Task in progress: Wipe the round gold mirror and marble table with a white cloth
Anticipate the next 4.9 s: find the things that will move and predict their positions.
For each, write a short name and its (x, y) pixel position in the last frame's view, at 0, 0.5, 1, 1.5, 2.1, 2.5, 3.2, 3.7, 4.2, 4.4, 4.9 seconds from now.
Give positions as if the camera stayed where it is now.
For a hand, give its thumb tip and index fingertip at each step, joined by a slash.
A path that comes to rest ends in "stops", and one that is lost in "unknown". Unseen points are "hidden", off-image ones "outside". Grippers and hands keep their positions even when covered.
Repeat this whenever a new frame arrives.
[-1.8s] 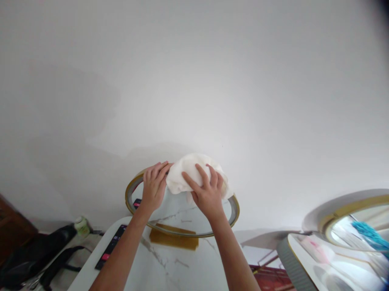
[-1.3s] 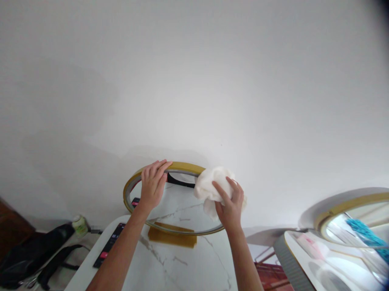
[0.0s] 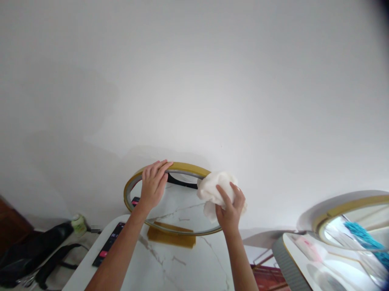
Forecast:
white cloth: (218, 190) (204, 180) (200, 176) (214, 189) (191, 174) (208, 184) (192, 175) (213, 187) (192, 175) (190, 174) (201, 180)
left hand: (166, 174)/(172, 163) (167, 175)/(172, 163) (168, 177)/(173, 163) (170, 176)/(170, 163) (167, 177)/(171, 164) (165, 177)/(169, 163) (167, 178)/(172, 164) (167, 176)/(171, 163) (169, 178)/(171, 163) (169, 180)/(171, 164) (144, 181)/(149, 164)
right hand: (221, 200)/(219, 188) (207, 191)/(201, 177) (196, 188)/(195, 173) (211, 194)/(216, 182) (187, 186)/(184, 171) (205, 193)/(206, 179) (189, 185)/(184, 172) (211, 195)/(214, 183) (190, 185)/(184, 172) (188, 185)/(181, 171) (197, 189)/(196, 177)

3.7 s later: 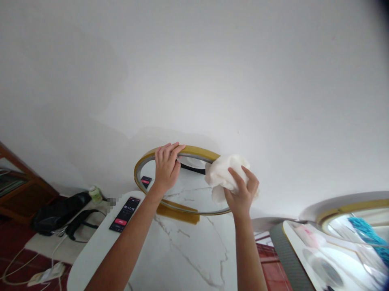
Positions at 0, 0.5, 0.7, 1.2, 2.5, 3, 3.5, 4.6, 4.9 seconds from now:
white cloth: (228, 175) (207, 160) (205, 159) (216, 167) (157, 170) (156, 179) (156, 174) (154, 164) (153, 182)
left hand: (179, 160)/(184, 147) (182, 162)/(184, 147) (181, 163)/(184, 147) (155, 162)/(161, 146) (125, 175)/(131, 171) (125, 174)/(134, 171) (126, 175)/(132, 171) (122, 175)/(131, 170) (123, 173)/(134, 168)
right hand: (225, 182)/(230, 171) (204, 171)/(199, 156) (202, 170)/(196, 156) (210, 175)/(212, 163) (146, 178)/(136, 165) (138, 188)/(136, 177) (147, 180)/(140, 169) (151, 172)/(140, 158) (144, 186)/(136, 176)

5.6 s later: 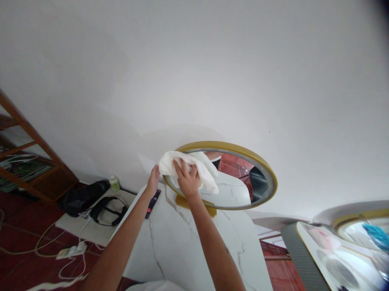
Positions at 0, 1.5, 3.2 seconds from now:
white cloth: (188, 168) (189, 166) (192, 223)
left hand: (158, 165)/(164, 161) (158, 166)/(164, 161) (168, 191)/(169, 190)
right hand: (181, 174)/(175, 163) (183, 171)/(177, 158) (197, 219)/(197, 207)

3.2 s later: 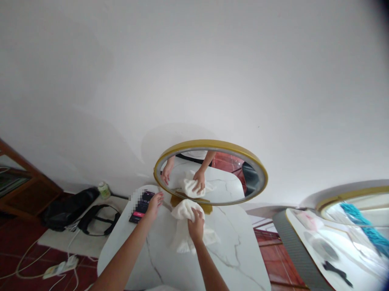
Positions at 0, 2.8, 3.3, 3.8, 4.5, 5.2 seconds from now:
white cloth: (188, 223) (190, 205) hidden hidden (179, 202) (183, 203)
left hand: (161, 193)/(163, 193) (168, 195)/(171, 192) (171, 193)/(174, 197) (169, 192)/(172, 193) stops
right hand: (193, 219)/(192, 206) (199, 202)/(197, 200) unknown

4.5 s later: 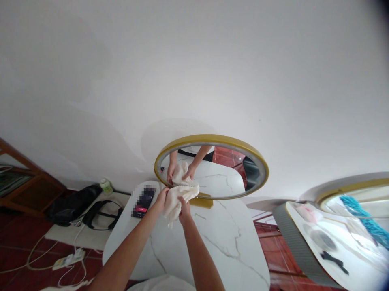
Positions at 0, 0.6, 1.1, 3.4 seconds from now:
white cloth: (180, 197) (183, 198) (193, 199) (180, 196)
right hand: (181, 197)/(184, 192) (185, 196)/(188, 192) (196, 197)/(198, 193) (182, 190)/(180, 188)

